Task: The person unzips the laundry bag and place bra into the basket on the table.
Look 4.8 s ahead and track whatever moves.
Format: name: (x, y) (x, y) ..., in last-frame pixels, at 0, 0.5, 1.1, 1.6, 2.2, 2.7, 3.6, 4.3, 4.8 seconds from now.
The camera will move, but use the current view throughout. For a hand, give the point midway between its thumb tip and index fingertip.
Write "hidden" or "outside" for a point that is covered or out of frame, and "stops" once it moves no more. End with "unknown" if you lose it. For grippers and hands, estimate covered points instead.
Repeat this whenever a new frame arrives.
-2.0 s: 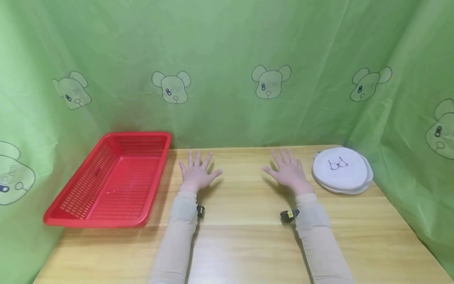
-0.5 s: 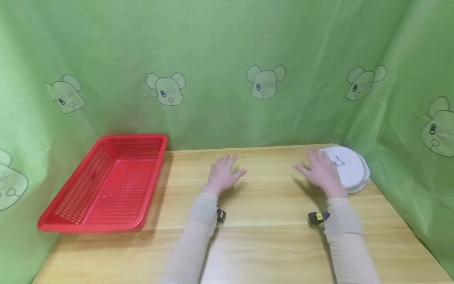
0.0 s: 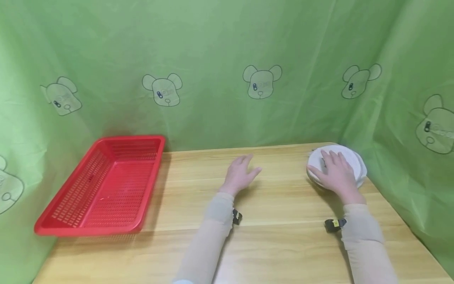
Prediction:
round white mesh laundry bag: (336, 166) (336, 166) (335, 167) (335, 167) (323, 167) (317, 168) (304, 172) (283, 174) (265, 175)
left hand: (267, 160) (286, 160) (301, 161) (308, 164) (311, 166) (307, 169) (294, 176) (274, 177) (257, 178)
right hand: (326, 158) (340, 161) (359, 160) (369, 163) (355, 166) (349, 168) (334, 169) (312, 172) (294, 174)

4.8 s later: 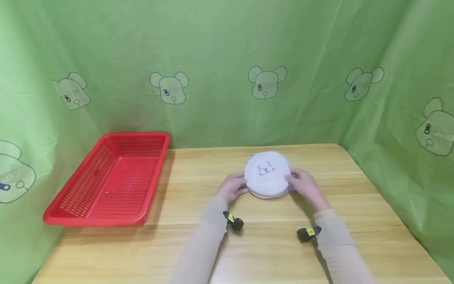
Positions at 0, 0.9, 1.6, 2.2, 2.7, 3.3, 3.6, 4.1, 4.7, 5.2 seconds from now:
round white mesh laundry bag: (267, 174) (243, 175) (236, 176) stops
left hand: (260, 177) (236, 179) (228, 181) (220, 169) (222, 160) (228, 160) stops
right hand: (296, 174) (272, 174) (264, 172) (269, 169) (268, 172) (265, 177) (266, 176) stops

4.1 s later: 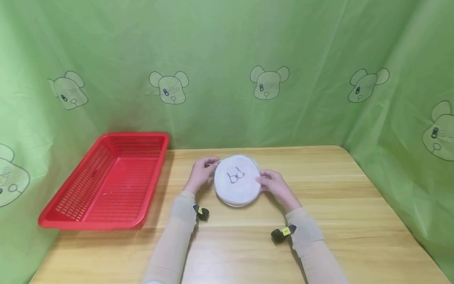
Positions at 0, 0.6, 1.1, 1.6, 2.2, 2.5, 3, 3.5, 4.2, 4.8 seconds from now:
round white mesh laundry bag: (238, 180) (238, 180) (239, 180) (240, 181) (241, 180) (242, 178) (243, 178) (244, 176) stops
right hand: (267, 177) (267, 175) (268, 175) (269, 175) (270, 173) (271, 172) (272, 171) (274, 171) stops

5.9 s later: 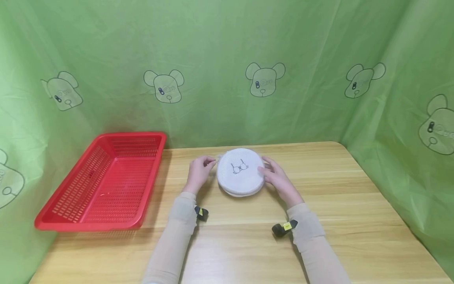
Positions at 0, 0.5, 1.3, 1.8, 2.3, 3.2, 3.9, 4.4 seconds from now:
left hand: (227, 161) (227, 161) (229, 163) (228, 162) (227, 164) (227, 166) (227, 168) (227, 171)
right hand: (271, 161) (271, 164) (270, 171) (270, 171) (270, 171) stops

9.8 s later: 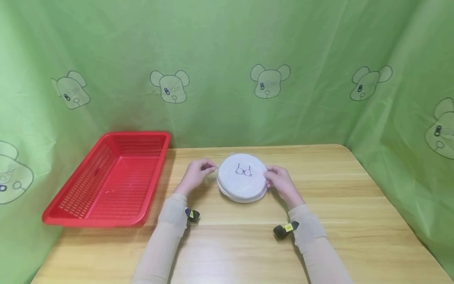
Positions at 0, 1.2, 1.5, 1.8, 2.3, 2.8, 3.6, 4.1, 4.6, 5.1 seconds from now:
left hand: (227, 167) (227, 175) (227, 178) (227, 179) (226, 177) (225, 175) (224, 167) (225, 163) stops
right hand: (274, 171) (275, 171) (276, 171) (276, 171) (275, 171) (276, 167) (274, 161) (273, 162) (271, 166) (270, 169)

